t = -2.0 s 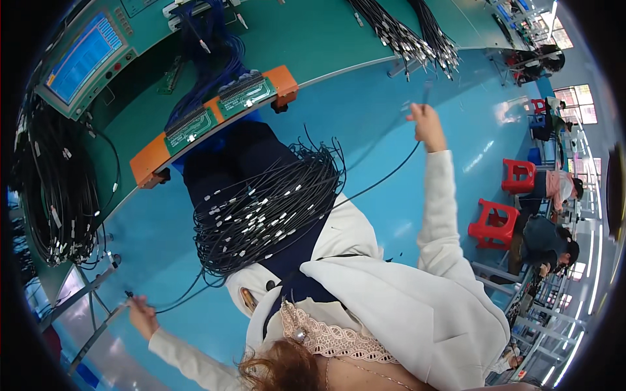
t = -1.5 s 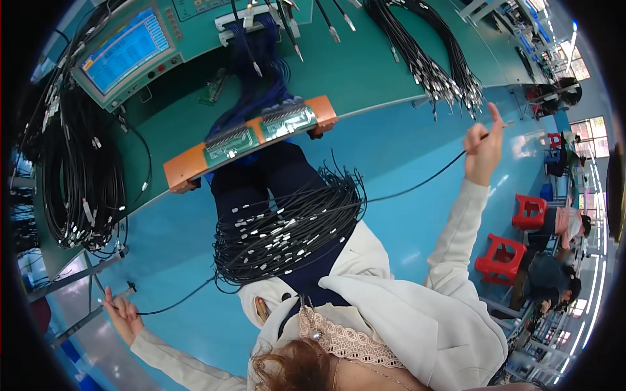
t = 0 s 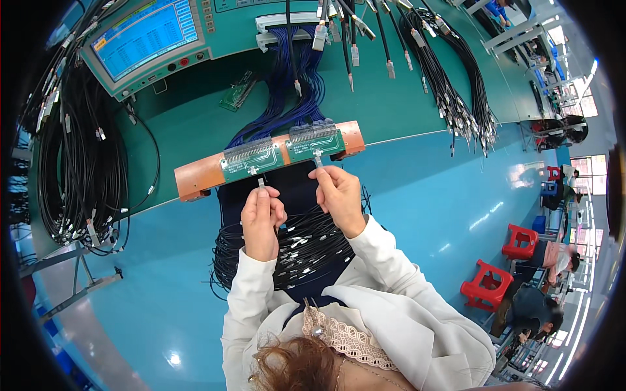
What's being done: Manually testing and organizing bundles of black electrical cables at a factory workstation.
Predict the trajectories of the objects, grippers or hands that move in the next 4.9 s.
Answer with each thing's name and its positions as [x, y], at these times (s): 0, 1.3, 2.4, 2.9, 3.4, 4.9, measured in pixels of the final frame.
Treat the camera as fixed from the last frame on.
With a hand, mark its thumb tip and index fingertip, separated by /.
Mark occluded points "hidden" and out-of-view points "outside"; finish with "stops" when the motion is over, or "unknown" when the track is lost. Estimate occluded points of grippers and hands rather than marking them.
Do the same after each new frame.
black cable with metal plugs: [298, 274] [302, 273] [263, 213] [263, 213] [263, 213] hidden
black cable with metal plugs: hidden hidden hidden [55, 217] [210, 194] [330, 264]
left hand: [263, 190]/[276, 195] [258, 186]/[272, 189] [144, 224]/[151, 219] [63, 251]/[69, 247] [103, 325]/[102, 316] [102, 312]/[104, 302]
right hand: [319, 170]/[311, 178] [321, 166]/[311, 174] [355, 181]/[350, 175] [247, 241]/[244, 236] [256, 245]/[253, 262] [497, 188]/[488, 179]

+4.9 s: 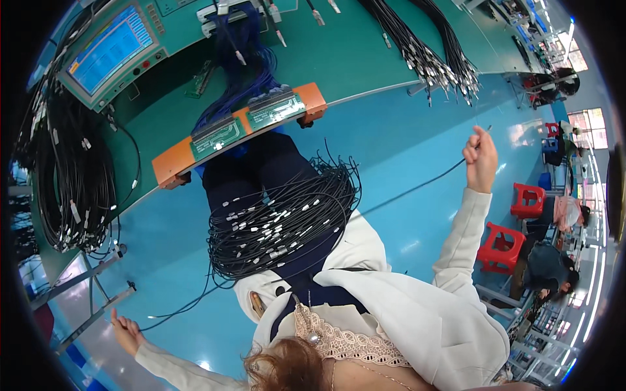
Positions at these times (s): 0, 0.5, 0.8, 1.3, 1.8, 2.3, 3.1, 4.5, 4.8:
black cable with metal plugs: [313, 233] [288, 263] [297, 256] [302, 256] [307, 254] [304, 254] [292, 249] [292, 249] [321, 248]
left hand: [111, 319]/[114, 310] [212, 193]/[226, 192] [226, 178]/[240, 178] [227, 172]/[240, 171] [230, 164]/[242, 164] [229, 161]/[241, 162] [187, 195]/[194, 190] [194, 227]/[200, 217] [266, 215]/[283, 221]
right hand: [485, 132]/[473, 125] [294, 136]/[287, 151] [291, 130]/[284, 144] [294, 131]/[288, 144] [294, 129]/[285, 142] [291, 128]/[282, 140] [346, 138]/[344, 143] [360, 129]/[353, 134] [305, 187]/[301, 195]

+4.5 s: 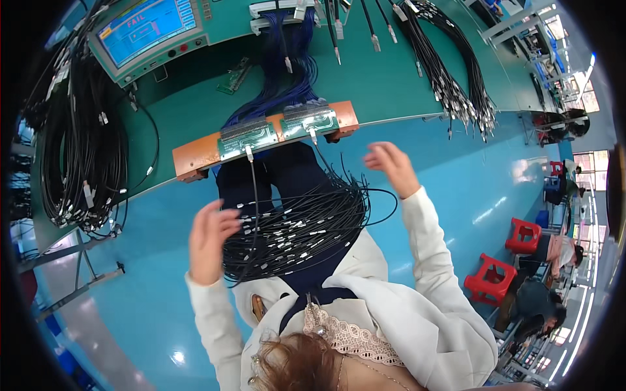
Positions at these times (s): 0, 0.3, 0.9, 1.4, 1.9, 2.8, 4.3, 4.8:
black cable with metal plugs: [293, 256] [325, 259] [341, 105] [313, 290] [294, 279] [301, 271] [290, 235] [247, 254]
left hand: [206, 221]/[212, 211] [284, 220]/[299, 228] [231, 356]/[225, 257] [190, 228]/[180, 201] [248, 176]/[260, 173] [256, 165]/[264, 165] [215, 173]/[219, 175] [69, 211]/[76, 210]
right hand: [383, 149]/[375, 153] [327, 198]/[321, 206] [577, 173]/[565, 98] [376, 148]/[361, 146] [320, 149]/[311, 156] [315, 140]/[308, 149] [336, 127]/[330, 134] [233, 205]/[235, 212]

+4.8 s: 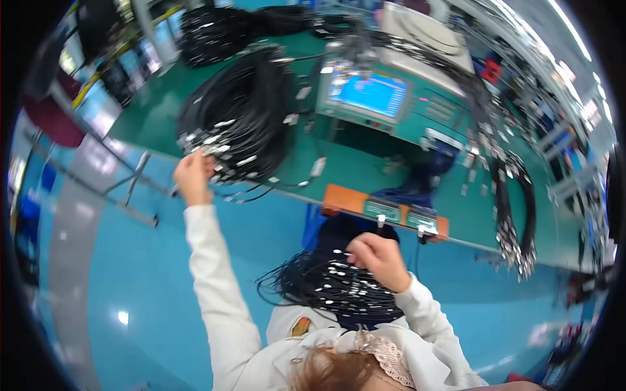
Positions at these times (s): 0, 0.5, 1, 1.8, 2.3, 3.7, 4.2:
black cable with metal plugs: [372, 279] [372, 279] [377, 304] [442, 288] [490, 327] [394, 302] [402, 291]
left hand: [201, 146]/[205, 152] [248, 195]/[251, 195] [376, 241]/[376, 249] [430, 275]/[438, 271] [322, 247]/[320, 241] [370, 234]/[374, 238] [375, 229]/[378, 235]
right hand: [358, 245]/[353, 251] [419, 243]/[420, 243] [411, 245]/[406, 251] [448, 265]/[449, 250] [550, 269]/[540, 261] [415, 235]/[407, 237] unknown

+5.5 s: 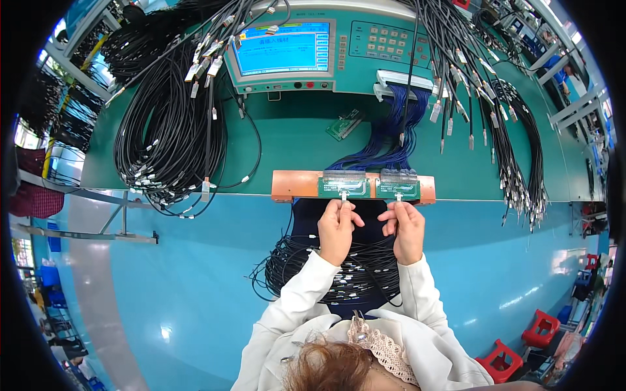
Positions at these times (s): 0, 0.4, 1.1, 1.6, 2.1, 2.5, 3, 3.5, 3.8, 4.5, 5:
black cable with metal plugs: [372, 298] [400, 314] hidden hidden hidden hidden hidden hidden hidden hidden hidden
black cable with metal plugs: hidden hidden hidden hidden [212, 195] [203, 201] [203, 204] [295, 261] [254, 263] [314, 316] [343, 300]
left hand: [347, 203]/[353, 207] [375, 262]/[378, 272] unknown
right hand: [400, 202]/[390, 205] [397, 248]/[392, 257] unknown

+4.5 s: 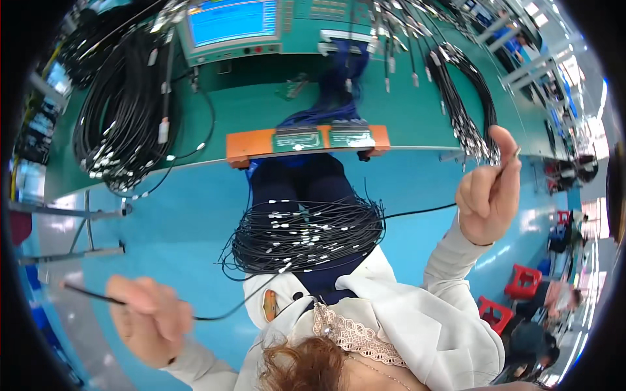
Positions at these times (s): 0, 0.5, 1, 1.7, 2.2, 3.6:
black cable with metal plugs: [289, 266] [316, 265] [318, 262] [328, 265] hidden [297, 237]
left hand: [122, 288]/[131, 258] [291, 176]/[299, 176] [291, 175]/[299, 180] [286, 173]/[295, 175] unknown
right hand: [504, 154]/[471, 131] [355, 165]/[345, 178] [354, 163]/[346, 175] [357, 159]/[347, 168] unknown

